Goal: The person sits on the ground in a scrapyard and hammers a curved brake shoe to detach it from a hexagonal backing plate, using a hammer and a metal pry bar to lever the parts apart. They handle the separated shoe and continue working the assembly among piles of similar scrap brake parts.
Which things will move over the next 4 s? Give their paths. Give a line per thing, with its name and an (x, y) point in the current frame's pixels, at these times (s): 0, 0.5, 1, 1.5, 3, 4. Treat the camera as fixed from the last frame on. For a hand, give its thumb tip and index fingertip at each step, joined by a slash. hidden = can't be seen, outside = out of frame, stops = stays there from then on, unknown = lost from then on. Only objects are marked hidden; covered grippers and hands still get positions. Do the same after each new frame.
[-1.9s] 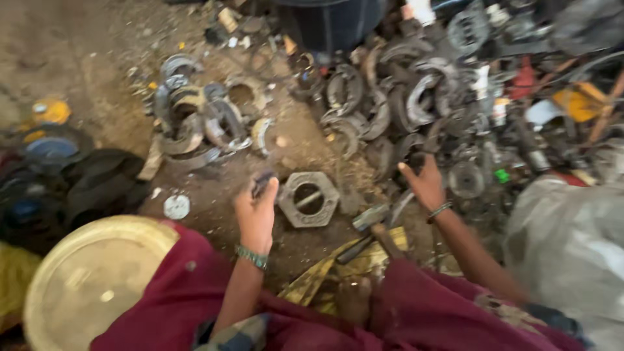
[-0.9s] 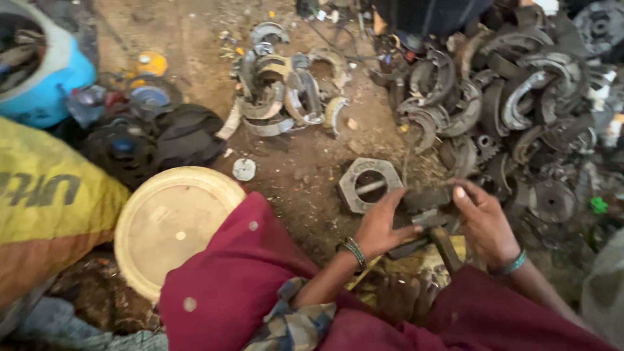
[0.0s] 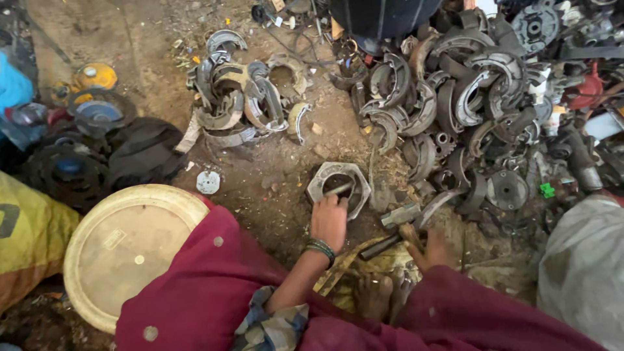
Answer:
curved brake shoe with grey lining: (360, 190) (373, 181) (371, 173) (355, 174) (242, 87) (234, 144)
left hand: (342, 210)/(343, 204) (363, 205)/(357, 186) (357, 187)/(369, 182) (344, 181)/(359, 180) (298, 144)/(233, 105) (346, 203)/(335, 170)
right hand: (404, 240)/(424, 223) (402, 242)/(405, 235) (403, 243)/(407, 236) (401, 244)/(405, 240) (402, 247)/(407, 238) (434, 183)/(444, 176)

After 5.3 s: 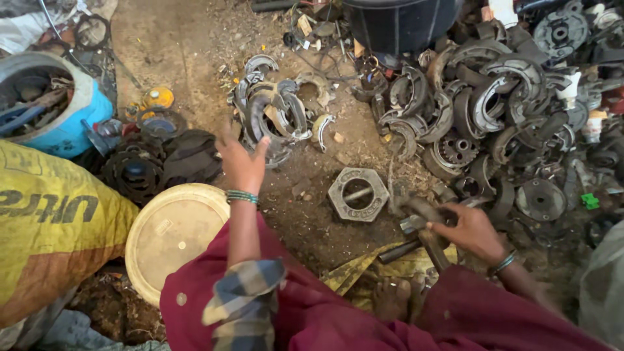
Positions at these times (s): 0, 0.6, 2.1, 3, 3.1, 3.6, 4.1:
hammer with wooden handle: (425, 234) hidden (421, 208) (433, 183) (392, 190) (455, 182) (560, 174)
curved brake shoe with brown lining: (424, 210) (377, 211) (363, 185) (360, 187) (360, 190) stops
dark curved brake shoe: (253, 117) (240, 121) stops
left hand: (268, 136)/(228, 119) (374, 221)/(372, 202) (348, 205)/(355, 193) (343, 207)/(347, 200) (343, 211)/(344, 211) (342, 209)/(347, 201) (345, 212)/(348, 204)
right hand: (431, 228)/(441, 210) (406, 226)/(402, 207) (409, 226)/(419, 218) (395, 193)/(399, 185) (383, 199)/(395, 187) (404, 192)/(407, 185) (444, 183)/(448, 172)

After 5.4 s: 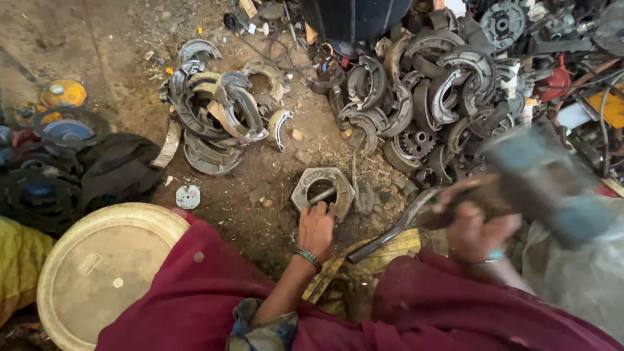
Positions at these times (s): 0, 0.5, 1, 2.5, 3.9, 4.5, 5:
hammer with wooden handle: (534, 187) (454, 165) (387, 185) (532, 179) (571, 185) (534, 180) (411, 187)
right hand: (451, 209)/(448, 197) (429, 206)/(428, 191) (395, 216)/(400, 209) (457, 210)/(452, 198) (479, 216)/(476, 198) (468, 215)/(456, 198) (414, 219)/(414, 215)

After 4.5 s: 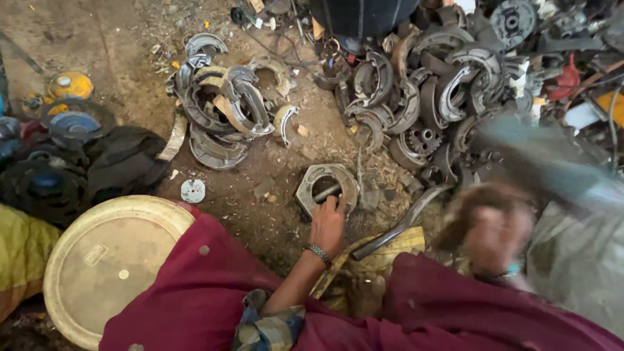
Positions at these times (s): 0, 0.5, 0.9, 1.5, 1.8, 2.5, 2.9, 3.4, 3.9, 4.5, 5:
hammer with wooden handle: (536, 171) (415, 180) (459, 200) (555, 213) (394, 187) (414, 183) (451, 210) (585, 197) (474, 172) (428, 179) (380, 205)
left hand: (337, 216)/(340, 195) (337, 211)/(340, 190) (340, 214)/(344, 191) (342, 201)/(342, 187) (339, 207)/(341, 188) (340, 201)/(342, 188) (341, 208)/(344, 189) (350, 210)/(346, 188) (341, 206)/(345, 190) (345, 204)/(346, 193) (346, 198)/(344, 191)
right hand: (471, 205)/(460, 188) (418, 211)/(417, 208) (417, 226)/(422, 203) (478, 229)/(470, 201) (407, 220)/(413, 210) (416, 216)/(417, 216) (414, 217)/(422, 199) (503, 239)/(484, 213) (449, 209)/(448, 196) (429, 214)/(436, 217) (396, 236)/(411, 223)

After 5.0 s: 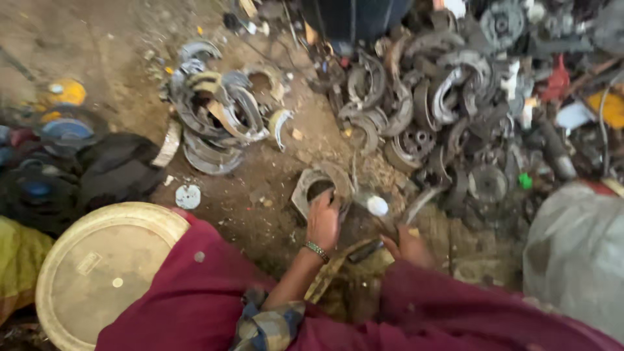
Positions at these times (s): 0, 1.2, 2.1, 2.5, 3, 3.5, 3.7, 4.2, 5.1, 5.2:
hammer with wooden handle: (373, 208) (370, 211) (373, 208) (469, 184) (410, 168) (370, 190) (414, 166) (370, 190) (414, 168) (488, 167)
left hand: (340, 201)/(338, 194) (334, 211)/(332, 185) (325, 209)/(327, 208) (329, 210)/(329, 209) (326, 207)/(324, 208) (331, 212)/(330, 215) (330, 214)/(329, 215) (325, 214)/(324, 214) (333, 217)/(331, 203) (335, 218)/(332, 202)
right hand: (390, 237)/(404, 225) (382, 243)/(393, 236) (385, 242)/(392, 240) (435, 224)/(426, 215) (409, 209)/(415, 204) (391, 213)/(397, 197) (413, 207)/(414, 206) (391, 215)/(404, 206) (412, 212)/(411, 204) (439, 208)/(431, 196)

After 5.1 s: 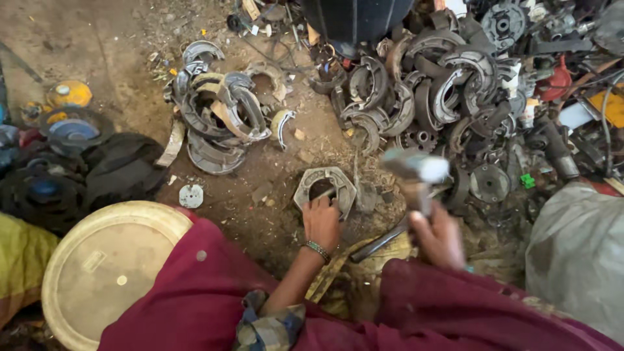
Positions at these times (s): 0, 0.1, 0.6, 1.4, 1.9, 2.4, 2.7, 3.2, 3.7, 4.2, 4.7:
hammer with wooden handle: (415, 172) (486, 171) (394, 178) (492, 168) (400, 181) (371, 194) (467, 165) (400, 177) (404, 199) (577, 197) (448, 168)
left hand: (337, 218)/(335, 206) (338, 220)/(335, 204) (336, 211)/(333, 199) (334, 215)/(338, 199) (337, 210)/(336, 199) (338, 209)/(336, 206) (340, 219)/(337, 197) (334, 215)/(332, 197) (337, 207)/(337, 193) stops
right hand: (414, 214)/(413, 206) (440, 211)/(432, 199) (401, 214)/(405, 208) (443, 204)/(438, 195) (407, 217)/(408, 213) (389, 220)/(402, 206) (440, 204)/(432, 196) (407, 209)/(406, 210) (396, 221)/(399, 210) (489, 230)/(471, 207) (437, 211)/(428, 203)

